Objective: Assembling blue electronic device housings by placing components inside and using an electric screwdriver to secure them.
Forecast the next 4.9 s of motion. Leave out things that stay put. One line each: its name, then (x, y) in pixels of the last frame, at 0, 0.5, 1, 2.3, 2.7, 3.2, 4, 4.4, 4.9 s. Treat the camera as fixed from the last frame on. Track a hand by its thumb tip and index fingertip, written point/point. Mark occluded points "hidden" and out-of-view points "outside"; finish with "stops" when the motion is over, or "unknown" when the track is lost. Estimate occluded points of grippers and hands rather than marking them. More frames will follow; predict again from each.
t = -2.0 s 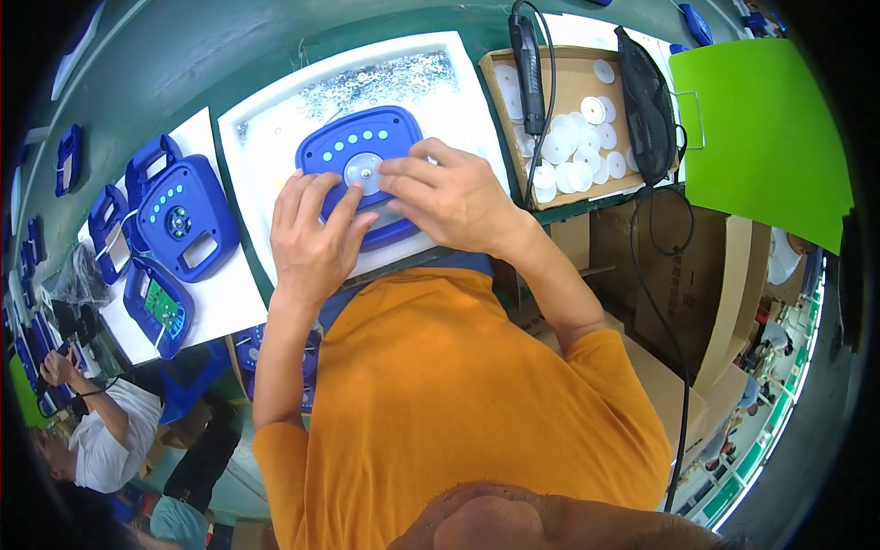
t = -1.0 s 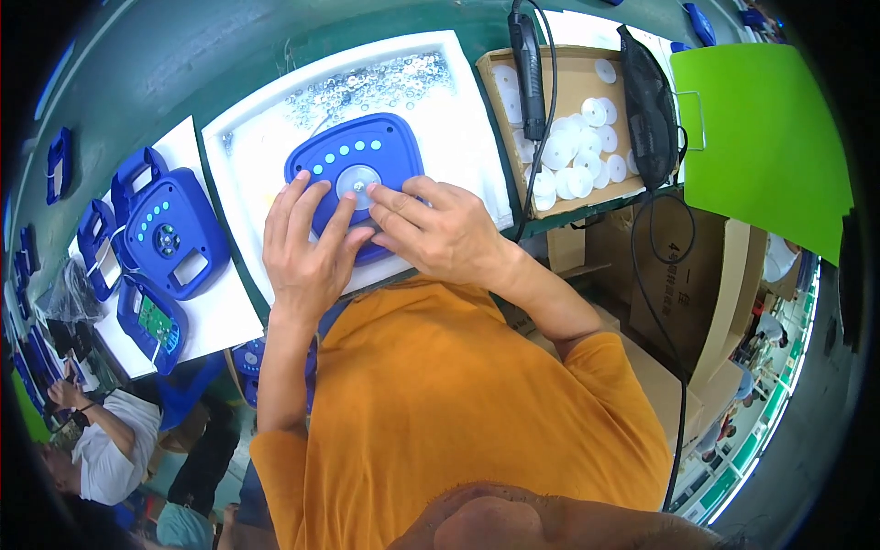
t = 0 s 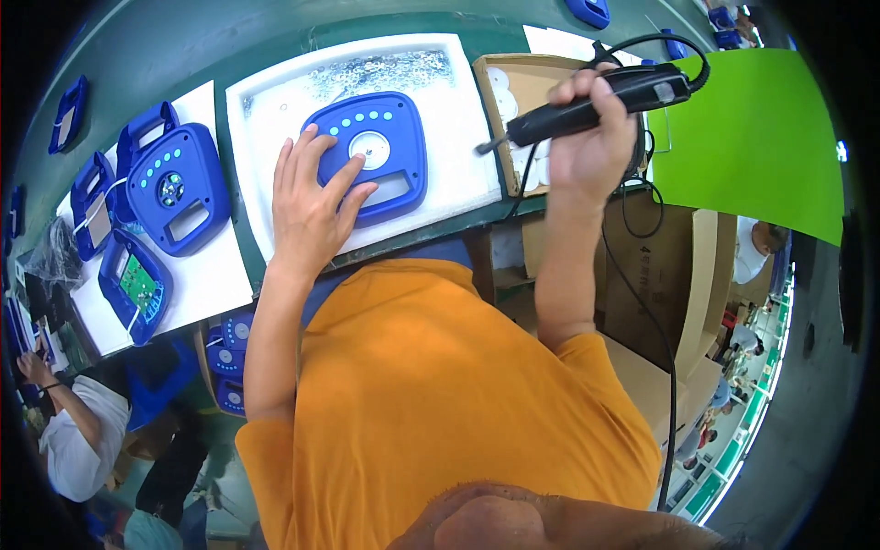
blue device housing: (369, 157) (383, 150) (379, 152) (364, 142) outside outside stops
blue device housing: (177, 188) (177, 188) (177, 188) (177, 188) (177, 188) (181, 178) (346, 151) (361, 149) (365, 153)
black electric screwdriver: (594, 106) (450, 85) (406, 83) (519, 70) stops
white plastic disc: (369, 150) (361, 154) (359, 156) (362, 119) outside outside hidden hidden hidden
left hand: (370, 184)/(359, 160) (376, 178)/(367, 159) (375, 177)/(367, 157) (376, 206)/(355, 187) (316, 15)/outside (233, 214)/(218, 209) (365, 223)/(363, 199) (386, 216)/(386, 190) (307, 207)/(312, 182)
right hand: (600, 84)/(600, 67) (372, 96)/(399, 69) (329, 112)/(356, 90) (512, 56)/(538, 55) (434, 115)/(446, 96) (416, 110)/(416, 94) (449, 152)/(456, 139) (444, 155)/(450, 142) (551, 92)/(550, 90)

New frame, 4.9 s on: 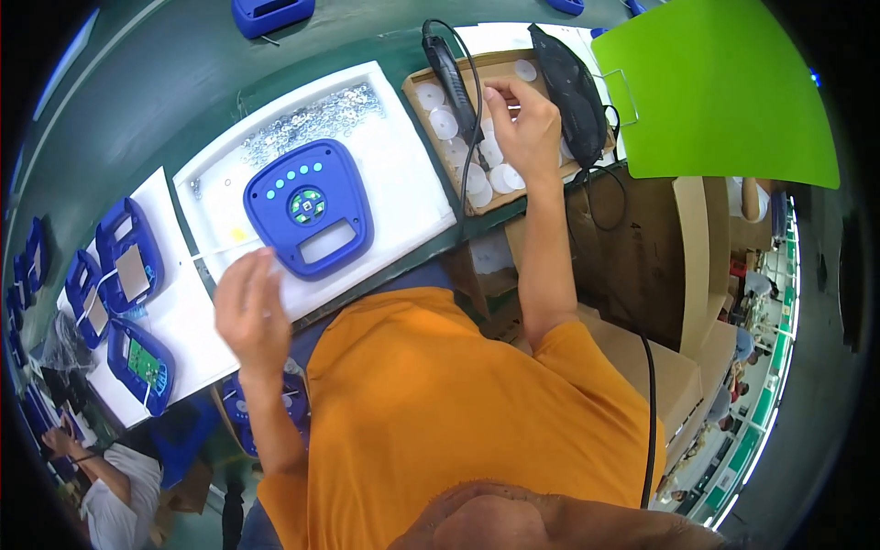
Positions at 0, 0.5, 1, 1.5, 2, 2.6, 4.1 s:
white plastic disc: hidden hidden hidden (348, 173) (342, 170) (306, 206) (308, 207)
left hand: (269, 274)/(266, 252) (268, 304)/(259, 298) (216, 228)/(211, 220) (222, 182)/(223, 177) (265, 213)/(263, 207) (295, 215)/(296, 206) (299, 252)/(293, 236)
right hand: (485, 94)/(485, 92) (457, 130)/(442, 111) (453, 129)/(445, 114) (369, 185)/(365, 174) (357, 187)/(358, 176) (343, 209)/(339, 198) (366, 133)/(367, 130)

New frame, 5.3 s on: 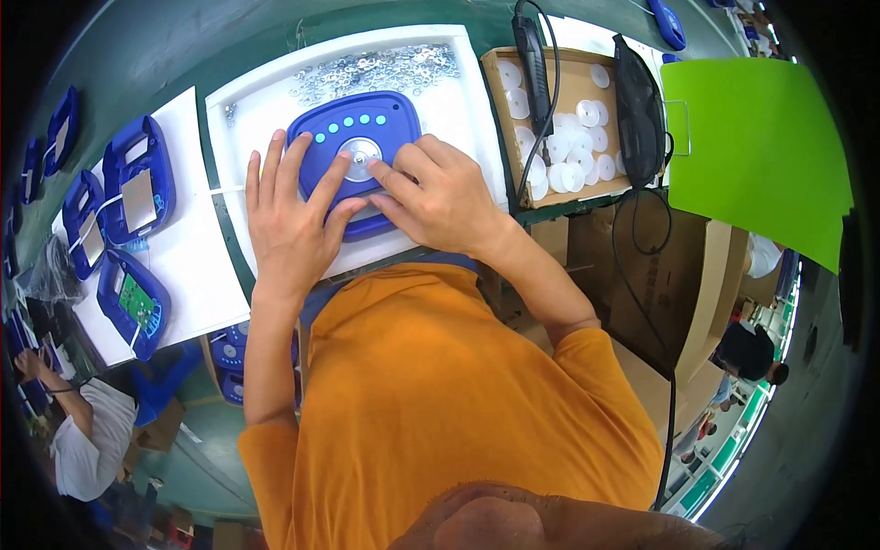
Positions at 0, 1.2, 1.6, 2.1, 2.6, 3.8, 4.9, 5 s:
blue device housing: (357, 162) (358, 159) (360, 164) (360, 161) (361, 165) (358, 169) outside outside
black electric screwdriver: (533, 76) (533, 76) (533, 60) (656, 110) (458, 86) (385, 100) (532, 75) (532, 75)
white plastic disc: (359, 159) (359, 158) (359, 159) (361, 155) (362, 157) (362, 162) outside outside
left hand: (360, 195)/(347, 155) (364, 202)/(347, 171) (359, 197)/(347, 174) (363, 189)/(349, 165) (371, 191)/(356, 166) (369, 190)/(357, 166) (299, 49)/(297, 17) (269, 4)/outside
right hand: (380, 204)/(376, 174) (378, 202)/(373, 168) (523, 73)/(548, 65) (672, 91)/(666, 72) (397, 83)/(418, 31) (311, 153)/(324, 93) (444, 107)/(461, 85) (407, 128)/(418, 106)

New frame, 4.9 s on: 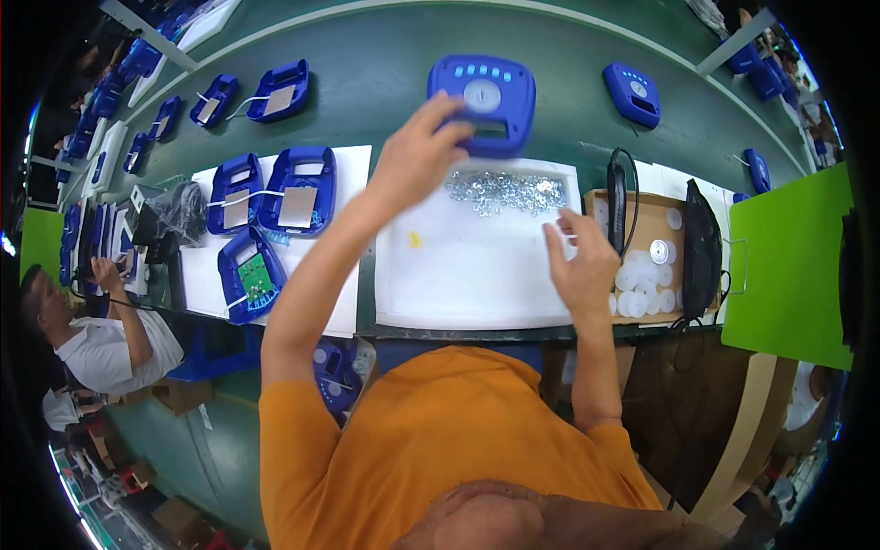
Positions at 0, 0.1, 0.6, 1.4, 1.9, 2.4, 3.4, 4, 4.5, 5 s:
blue device housing: (481, 104) (480, 73) (494, 86) (494, 86) (494, 86) (494, 86) (494, 86) hidden hidden hidden
blue device housing: (279, 92) (279, 92) (290, 87) (452, 283) (481, 260) stops
white plastic disc: (481, 96) (475, 67) (480, 57) hidden hidden hidden hidden hidden hidden hidden
white plastic disc: hidden hidden hidden hidden hidden hidden (659, 240) (481, 255) stops
left hand: (462, 155)/(466, 131) (443, 107)/(445, 84) (271, 112)/(273, 111) (400, 238)/(408, 233) (394, 234)/(394, 224) (434, 188)/(437, 183) (417, 205)/(418, 198) (412, 249)/(414, 244) (405, 251)/(408, 246) (395, 250)/(397, 246)
right hand: (551, 229)/(565, 215) (521, 239)/(533, 225) (484, 279)/(489, 262) (484, 294)/(499, 258) (518, 247)/(529, 247) (639, 234)/(631, 233) (658, 245)/(661, 244) (495, 280)/(489, 268) (543, 200)/(543, 192) (523, 187)/(524, 181)

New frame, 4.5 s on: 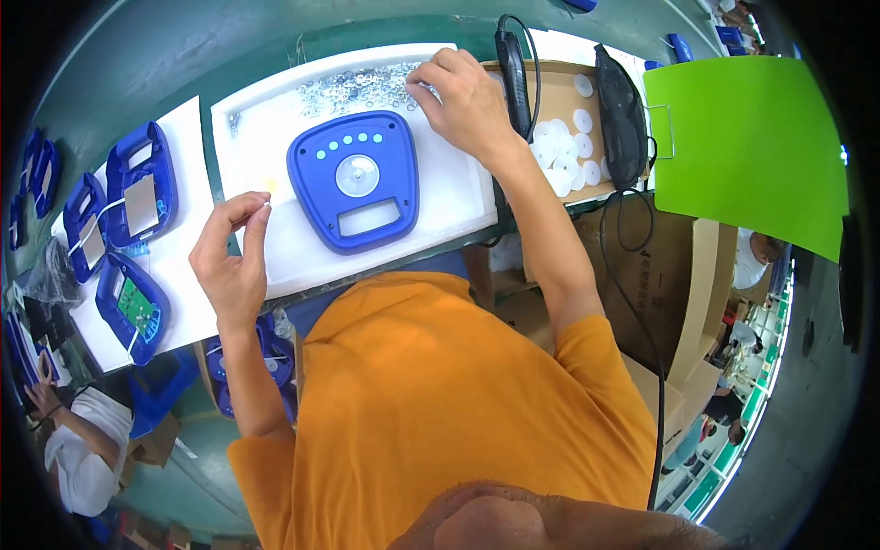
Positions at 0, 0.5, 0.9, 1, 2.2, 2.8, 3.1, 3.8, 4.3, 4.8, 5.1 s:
left hand: (261, 206)/(262, 199) (251, 210)/(251, 204) (250, 209)/(251, 202) (250, 209)/(249, 202) (273, 210)/(274, 201) (312, 191)/(311, 183) (344, 179)/(351, 174) (356, 209)/(338, 178) (363, 211)/(348, 170) (355, 211)/(347, 183) (355, 193)/(347, 169)
right hand: (416, 86)/(414, 77) (389, 78)/(388, 71) (394, 72)/(399, 66) (405, 69)/(411, 64) (374, 163)/(374, 156) (377, 183)/(380, 178) (400, 185)/(404, 178) (375, 226)/(365, 196) (369, 254)/(368, 202) (370, 224)/(367, 193) (358, 165)/(348, 140)

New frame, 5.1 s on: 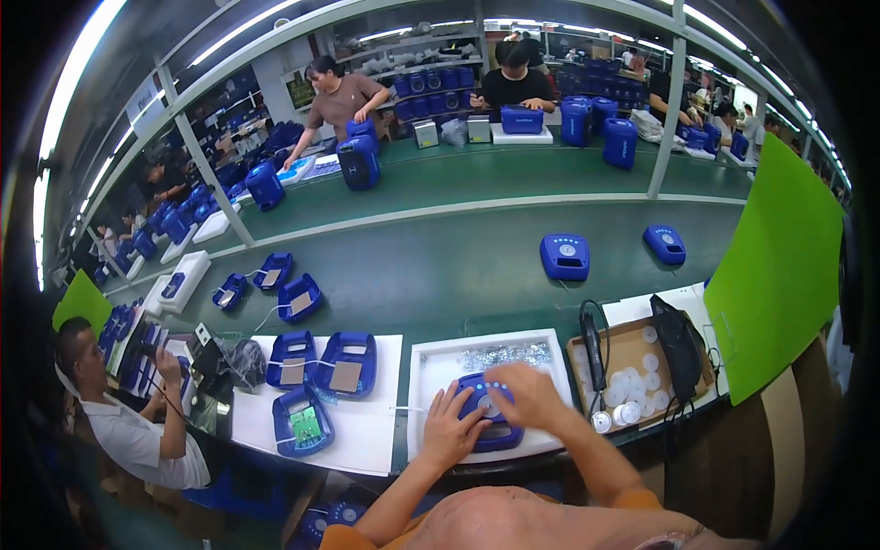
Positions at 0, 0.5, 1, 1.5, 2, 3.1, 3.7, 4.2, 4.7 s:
blue device housing: (488, 410) (500, 400) (503, 404) (475, 395) (487, 408) stops
white plastic disc: (490, 404) (501, 395) (503, 400) (474, 392) (488, 404) stops
right hand: (490, 393)/(487, 377) (422, 79)/(441, 35) (415, 59)/(433, 24) (432, 87)/(446, 52) (472, 281)/(475, 271) (487, 444)/(493, 420) (486, 442)/(493, 420) (485, 446)/(491, 422) (501, 429)/(505, 407)

